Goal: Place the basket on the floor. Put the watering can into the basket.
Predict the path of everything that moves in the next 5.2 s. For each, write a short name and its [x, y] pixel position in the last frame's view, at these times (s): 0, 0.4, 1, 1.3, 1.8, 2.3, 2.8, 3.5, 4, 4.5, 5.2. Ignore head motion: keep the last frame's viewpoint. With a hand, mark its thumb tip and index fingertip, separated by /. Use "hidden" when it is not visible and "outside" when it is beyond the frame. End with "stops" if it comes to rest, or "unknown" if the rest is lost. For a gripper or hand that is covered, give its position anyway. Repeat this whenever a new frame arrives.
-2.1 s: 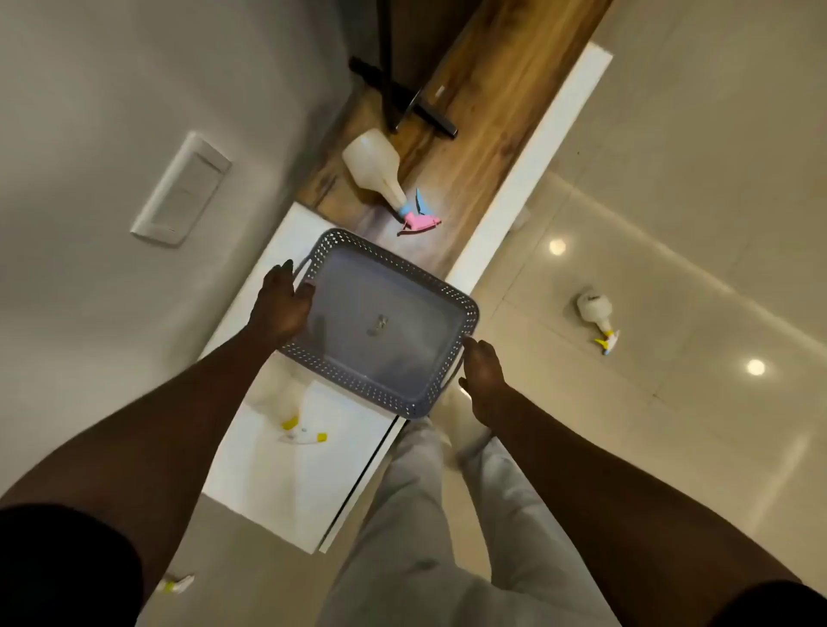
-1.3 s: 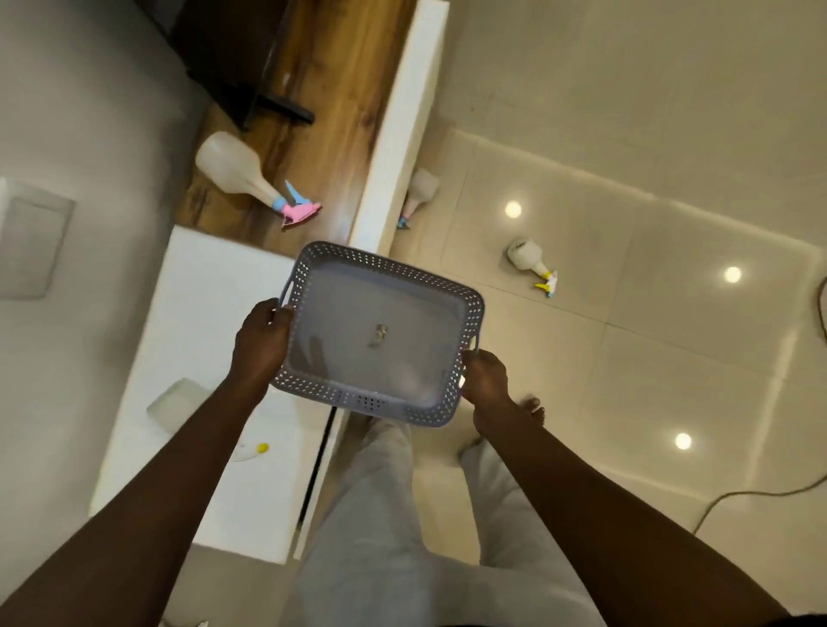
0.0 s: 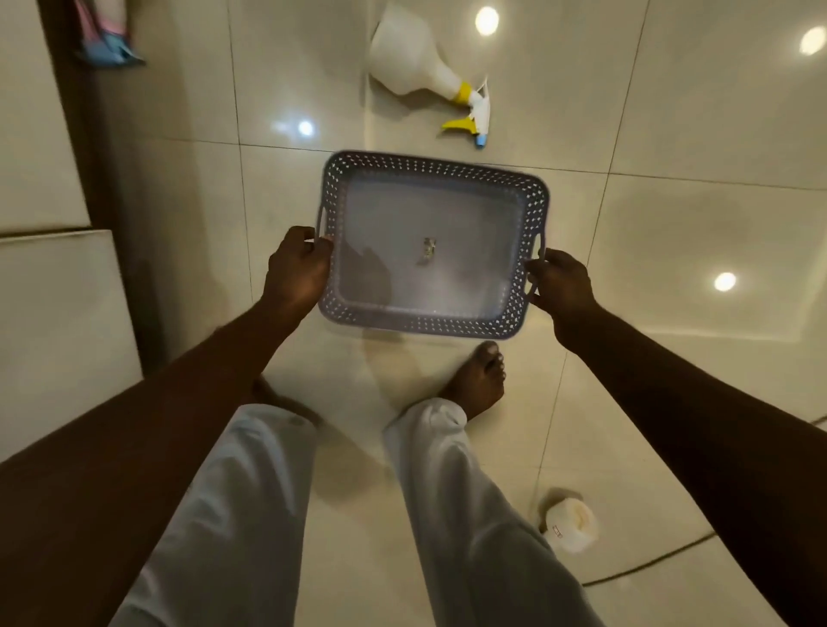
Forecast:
spray bottle with yellow trigger and blue nozzle: [420, 65] [420, 65] [431, 70] [428, 69] [401, 125] [373, 233] [372, 213] stops
spray bottle with blue head and pink collar: [109, 19] [109, 19] [109, 19] [109, 19] [109, 19] [109, 19] [109, 19] [109, 19] [109, 19] outside outside
left hand: [325, 235]/[319, 236] [320, 230]/[305, 226] [435, 45]/outside [421, 65]/[384, 0] [359, 118]/[334, 105] [347, 234]/[345, 215] [353, 215]/[359, 209] [245, 199]/[269, 206] outside [206, 160]/[198, 151] outside/[149, 6]
right hand: [527, 267]/[525, 257] [527, 261]/[541, 252] [482, 107]/[489, 111] [471, 111]/[476, 114] [511, 103]/[449, 113] [393, 219]/[382, 218] [384, 209]/[393, 192] [406, 173]/[409, 157] outside outside outside

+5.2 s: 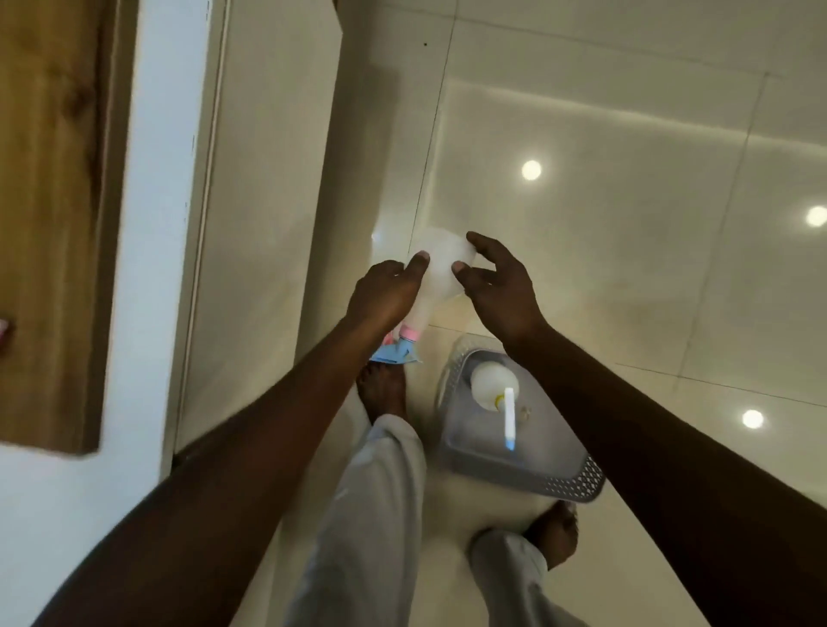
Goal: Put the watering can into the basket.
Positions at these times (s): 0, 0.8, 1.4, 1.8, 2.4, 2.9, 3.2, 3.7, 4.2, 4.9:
spray bottle with blue head and pink collar: [432, 275] [466, 518] [480, 445] [481, 436] stops
spray bottle with pink head and blue collar: outside outside outside outside outside outside outside outside outside [383, 351]
left hand: [423, 250]/[418, 288] [462, 482]/[448, 514] [478, 433]/[465, 444] [473, 425]/[462, 433] [403, 455]/[402, 474] outside outside outside outside [280, 387]/[288, 388]
right hand: [455, 263]/[469, 235] [475, 530]/[493, 490] [491, 447]/[495, 437] [488, 435]/[490, 429] [546, 471]/[550, 447] [210, 504]/[206, 443] outside outside outside [516, 459]/[472, 411]

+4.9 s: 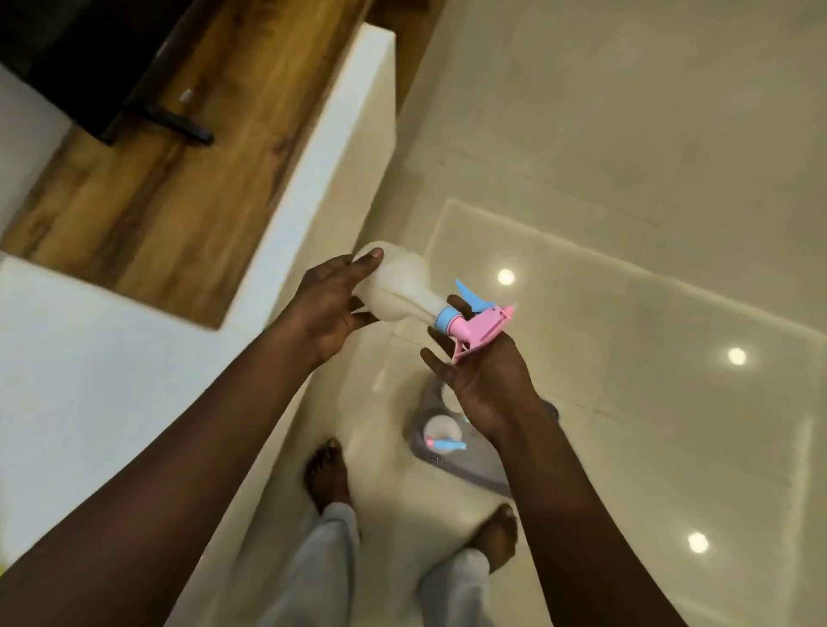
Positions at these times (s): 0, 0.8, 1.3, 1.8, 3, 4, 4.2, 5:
spray bottle with pink head and blue collar: [407, 292] [527, 427] [501, 414] [496, 409] hidden hidden hidden hidden
spray bottle with yellow collar and yellow nozzle: outside outside outside outside outside outside outside [143, 426]
left hand: [382, 257]/[381, 264] [518, 420]/[520, 424] [495, 405]/[501, 413] [490, 402]/[499, 406] [107, 503]/[144, 476] outside outside [63, 421]/[117, 420]
right hand: [473, 321]/[455, 303] [562, 445]/[547, 437] [511, 412]/[506, 414] [504, 409]/[500, 410] [230, 433]/[224, 426] outside outside [112, 400]/[156, 366]

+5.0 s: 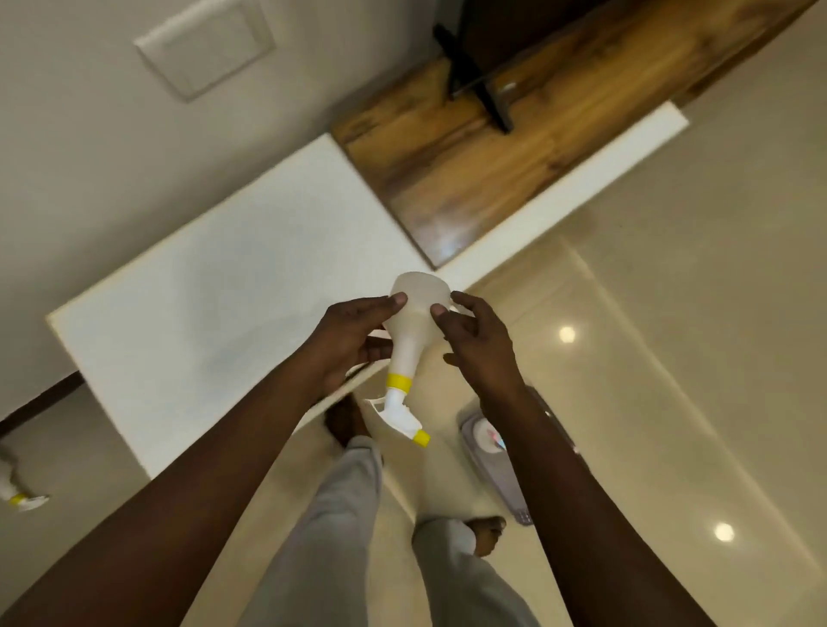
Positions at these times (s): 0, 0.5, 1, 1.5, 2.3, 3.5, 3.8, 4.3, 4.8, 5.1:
spray bottle with yellow collar and yellow nozzle: [415, 323] [609, 517] [563, 542] [521, 488] [515, 471] stops
left hand: [403, 299]/[406, 310] [590, 484]/[577, 489] [550, 513]/[538, 527] [517, 473]/[507, 481] [509, 458]/[508, 466] outside outside outside outside outside
right hand: [438, 304]/[450, 293] [618, 519]/[622, 492] [573, 544]/[575, 532] [527, 484]/[531, 480] [523, 470]/[526, 467] outside outside outside outside outside

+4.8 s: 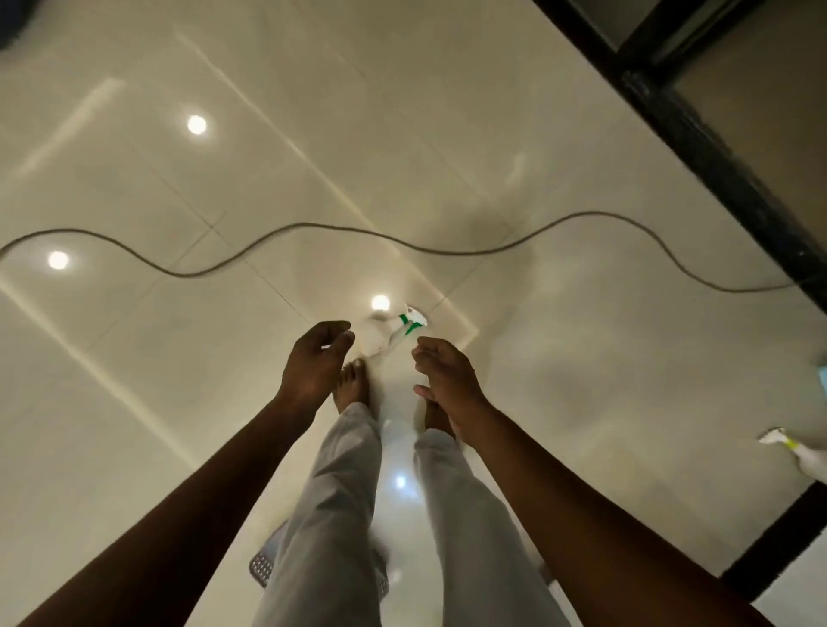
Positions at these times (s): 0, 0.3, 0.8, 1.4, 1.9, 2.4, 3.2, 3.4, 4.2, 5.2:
spray bottle with green collar and trigger: [380, 332] [380, 332] [380, 336] [370, 321] [280, 382] [199, 545] [249, 616] [261, 602] [278, 568] [278, 569]
left hand: [348, 334]/[352, 328] [364, 312]/[363, 308] [375, 317]/[369, 317] [365, 333]/[348, 321] [296, 404]/[251, 397] [206, 569]/[196, 571] outside/[254, 626] [266, 610]/[268, 599] [284, 571]/[287, 565] outside
right hand: [416, 354]/[417, 343] [404, 333]/[408, 331] [382, 332]/[392, 335] [372, 334]/[380, 312] [264, 400]/[267, 365] [206, 568]/[154, 565] [251, 621]/outside [260, 610]/[244, 616] [276, 565]/[268, 578] outside

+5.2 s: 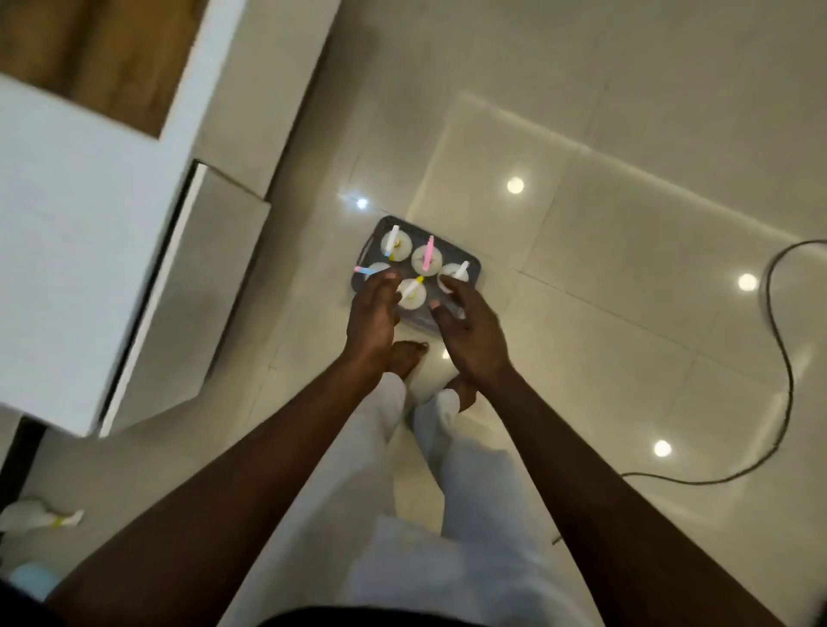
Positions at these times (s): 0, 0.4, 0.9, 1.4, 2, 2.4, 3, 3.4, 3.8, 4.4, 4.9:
spray bottle with yellow collar and white nozzle: [31, 517] [31, 517] [31, 517] [31, 517] [31, 517] [31, 517] [31, 517] [31, 517] [34, 518] outside outside
left hand: [393, 277]/[406, 273] [196, 391]/[227, 362] outside outside outside outside outside [3, 557]/[0, 549] [24, 534]/[40, 513] outside outside
right hand: [435, 302]/[438, 279] [339, 380]/[327, 352] outside outside outside outside outside outside [15, 540]/[19, 535] outside outside

